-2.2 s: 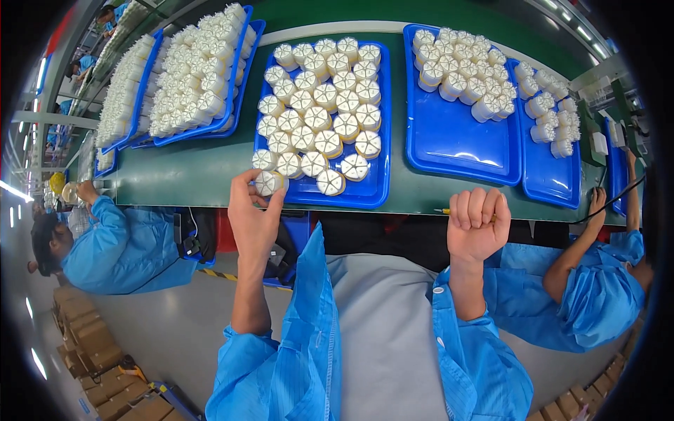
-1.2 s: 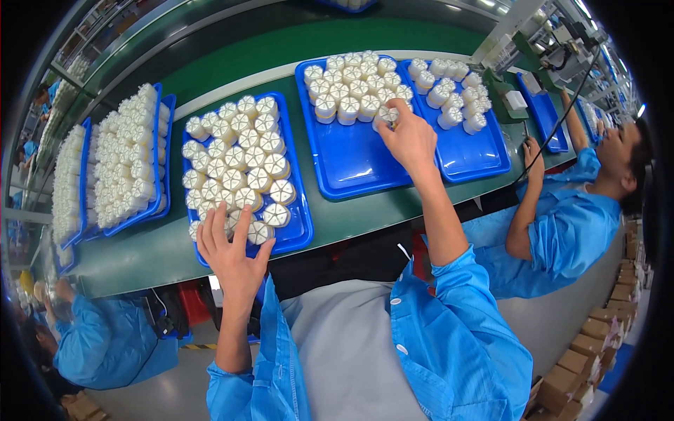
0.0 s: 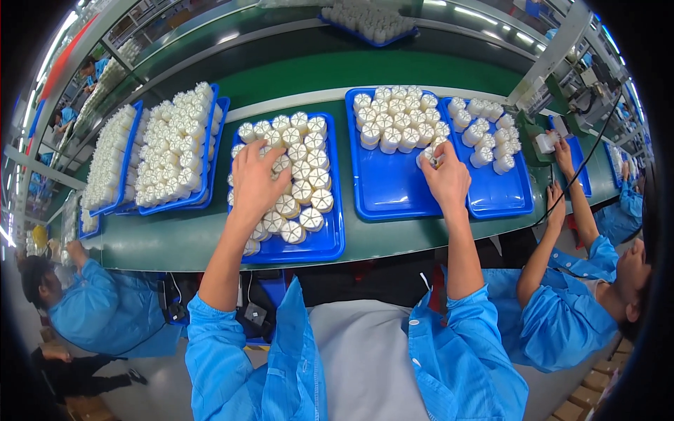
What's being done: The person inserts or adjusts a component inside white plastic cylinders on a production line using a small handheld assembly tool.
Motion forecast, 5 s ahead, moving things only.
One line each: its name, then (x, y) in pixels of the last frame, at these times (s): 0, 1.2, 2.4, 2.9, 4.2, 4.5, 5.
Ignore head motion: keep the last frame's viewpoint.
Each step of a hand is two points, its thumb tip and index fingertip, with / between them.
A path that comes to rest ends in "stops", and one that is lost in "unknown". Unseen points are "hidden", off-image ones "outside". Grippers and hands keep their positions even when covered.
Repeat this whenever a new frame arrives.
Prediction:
yellow-handled pick tool: hidden (343, 260) hidden hidden (411, 262) (432, 261) (446, 250)
white plastic cylinder bundle: (429, 158) (300, 236) (202, 253) (204, 251) (312, 256) (350, 253) (382, 250)
blue tray of white cylinders: (369, 23) (369, 23) (332, 30) (357, 31) (349, 37) hidden hidden
left hand: (285, 170)/(281, 150) (283, 240)/(307, 220) (208, 251)/(200, 244) (210, 248)/(202, 242) (307, 260)/(333, 225) (351, 257)/(367, 232) (396, 265)/(398, 241)
right hand: (424, 158)/(440, 156) (322, 253)/(322, 233) (332, 55)/(335, 57) (368, 59)/(371, 59) (472, 242)/(433, 276) (516, 252)/(460, 278) (519, 241)/(470, 265)

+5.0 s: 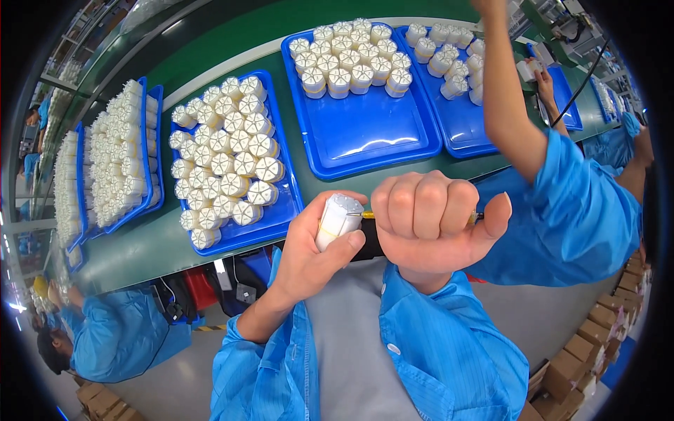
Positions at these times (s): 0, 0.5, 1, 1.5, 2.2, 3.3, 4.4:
yellow-handled pick tool: (416, 216) (416, 188) (405, 220) (397, 196) (398, 223) (393, 222) (388, 220)
left hand: (360, 236)/(359, 203) (357, 231)/(352, 200) (358, 238)/(345, 201) (354, 231)/(343, 198) (352, 237)/(340, 200) stops
right hand: (516, 199)/(452, 232) (470, 138)/(443, 195) (499, 199)/(441, 232) (457, 147)/(426, 206) (484, 203)/(430, 238) (477, 195)/(423, 237) (467, 195)/(418, 236)

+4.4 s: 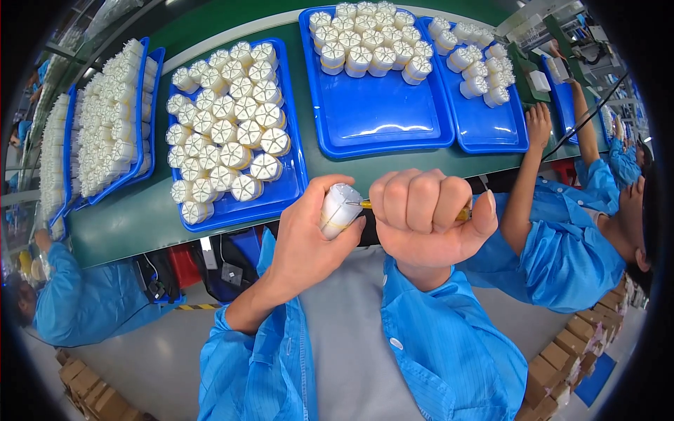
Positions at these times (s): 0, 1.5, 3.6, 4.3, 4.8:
yellow-handled pick tool: (414, 208) (406, 207) (404, 191) hidden hidden
white plastic cylinder bundle: (339, 209) (338, 209) (183, 87) (182, 78) (182, 78)
left hand: (361, 222)/(348, 182) (354, 214)/(342, 179) (194, 89)/(183, 75) (188, 88)/(182, 69) (200, 111)/(181, 79)
right hand: (497, 193)/(442, 229) (482, 178)/(432, 222) (435, 162)/(417, 195) (426, 149)/(421, 174) (411, 71)/(433, 67)

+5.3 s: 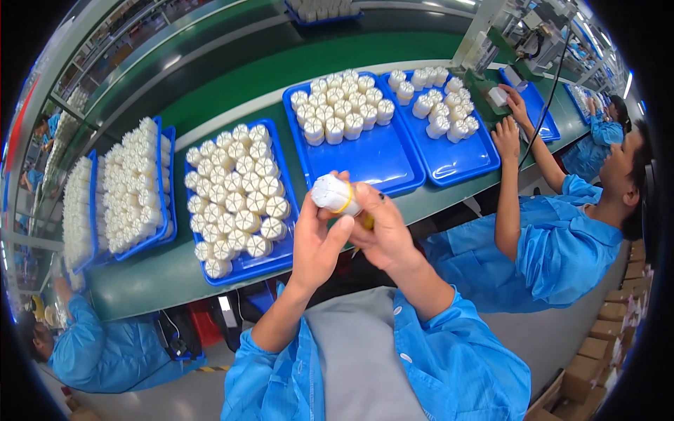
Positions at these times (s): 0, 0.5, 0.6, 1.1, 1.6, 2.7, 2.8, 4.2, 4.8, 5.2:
yellow-handled pick tool: (366, 219) (412, 217) (418, 219) (412, 235) (406, 234) (410, 217) (411, 222) (404, 230) (395, 222) (394, 235)
white plastic cylinder bundle: (336, 196) (328, 216) (331, 222) (342, 240) (342, 239) (340, 240) (338, 240) (341, 247) stops
left hand: (346, 219)/(331, 178) (342, 227)/(333, 202) (347, 231)/(336, 209) (365, 250)/(349, 224) (363, 247)/(351, 222) (360, 248)/(354, 228) (358, 250)/(350, 231) (360, 255)/(348, 231) stops
right hand: (366, 184)/(346, 195) (445, 186)/(422, 223) (475, 190)/(440, 228) (497, 215)/(439, 246) (488, 211)/(435, 245) (469, 178)/(439, 222) (474, 188)/(439, 231) (464, 198)/(432, 239) (432, 181)/(417, 228) (449, 206)/(419, 245)

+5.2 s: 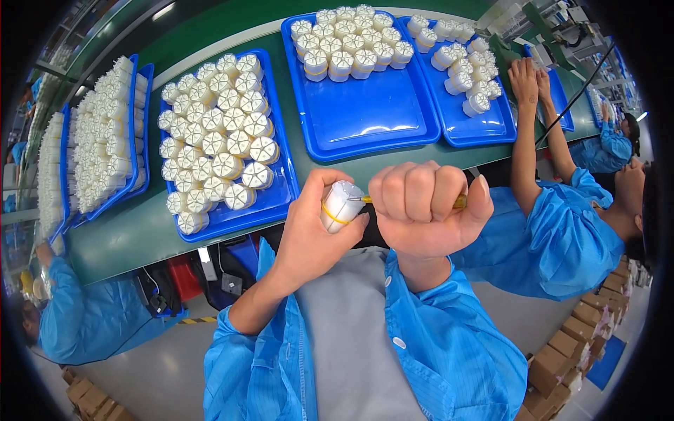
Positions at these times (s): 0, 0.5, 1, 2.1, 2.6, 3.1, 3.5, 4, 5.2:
yellow-handled pick tool: (413, 201) (413, 181) (412, 196) (395, 201) (391, 201) (394, 199) (397, 197) (396, 197) hidden
white plastic cylinder bundle: (340, 206) (344, 200) (340, 206) (306, 194) (310, 191) (305, 194) (266, 223) (220, 219) (215, 213)
left hand: (364, 216)/(347, 181) (362, 212)/(347, 179) (360, 213)/(341, 179) (309, 203)/(326, 157) (317, 193)/(312, 147) (324, 203)/(302, 153) (276, 237)/(252, 200) (230, 227)/(208, 206) (228, 213)/(195, 191)
right hand: (489, 178)/(441, 217) (471, 144)/(443, 194) (485, 174)/(439, 212) (438, 170)/(420, 207) (429, 169)/(414, 207) unknown

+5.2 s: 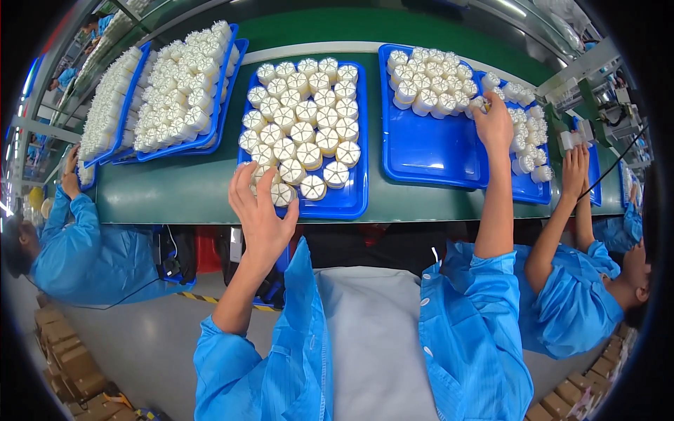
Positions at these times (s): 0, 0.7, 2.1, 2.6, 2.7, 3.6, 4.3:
yellow-handled pick tool: hidden (455, 196) (483, 227) (483, 210) (487, 216) (476, 227) (475, 225)
white plastic cylinder bundle: (477, 107) (440, 159) (412, 218) (409, 213) (404, 211) (399, 219) (400, 219)
left hand: (292, 200)/(273, 169) (317, 224)/(277, 184) (422, 230)/(431, 202) (419, 228)/(419, 194) (417, 230)/(414, 191) (414, 235)/(408, 199) (413, 234)/(406, 194)
right hand: (478, 105)/(488, 94) (474, 163)/(447, 156) (545, 218)/(503, 245) (527, 180)/(504, 217) (537, 193)/(510, 227) (531, 216)/(495, 247) (531, 218)/(495, 243)

